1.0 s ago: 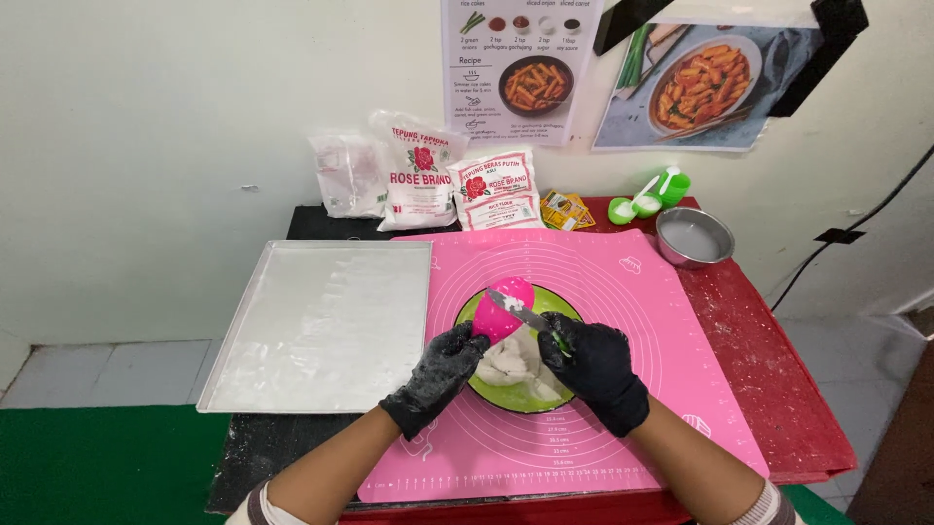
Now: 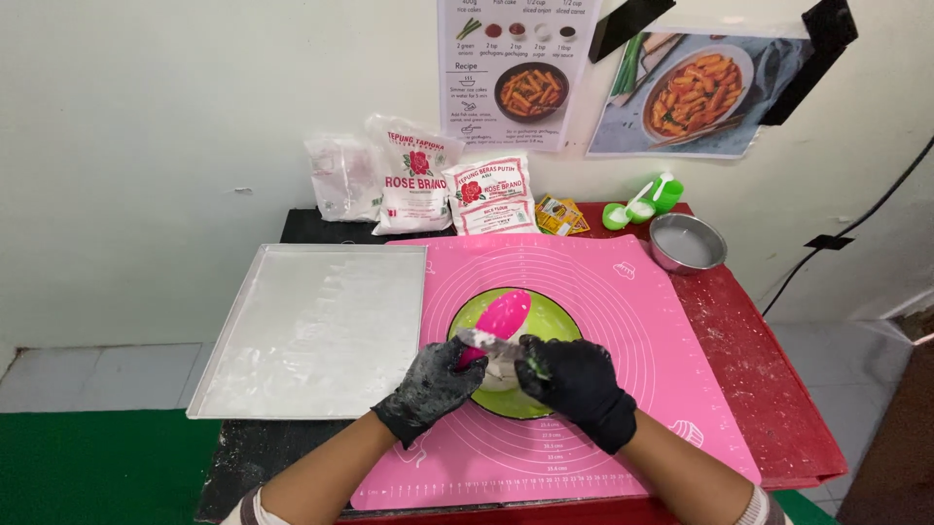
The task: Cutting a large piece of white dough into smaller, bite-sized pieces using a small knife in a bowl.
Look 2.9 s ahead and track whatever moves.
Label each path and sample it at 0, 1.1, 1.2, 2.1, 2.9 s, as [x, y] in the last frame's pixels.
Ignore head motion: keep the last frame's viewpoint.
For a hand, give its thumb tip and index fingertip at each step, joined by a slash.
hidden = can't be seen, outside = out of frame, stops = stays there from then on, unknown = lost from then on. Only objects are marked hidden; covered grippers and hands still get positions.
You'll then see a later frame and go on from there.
small knife with green handle: [511, 351] [519, 341] [530, 327] [501, 354] [544, 315]
right hand: [520, 374]/[530, 346] [524, 363]/[537, 349] [537, 353]/[549, 332] [516, 381]/[529, 360] [559, 335]/[566, 338]

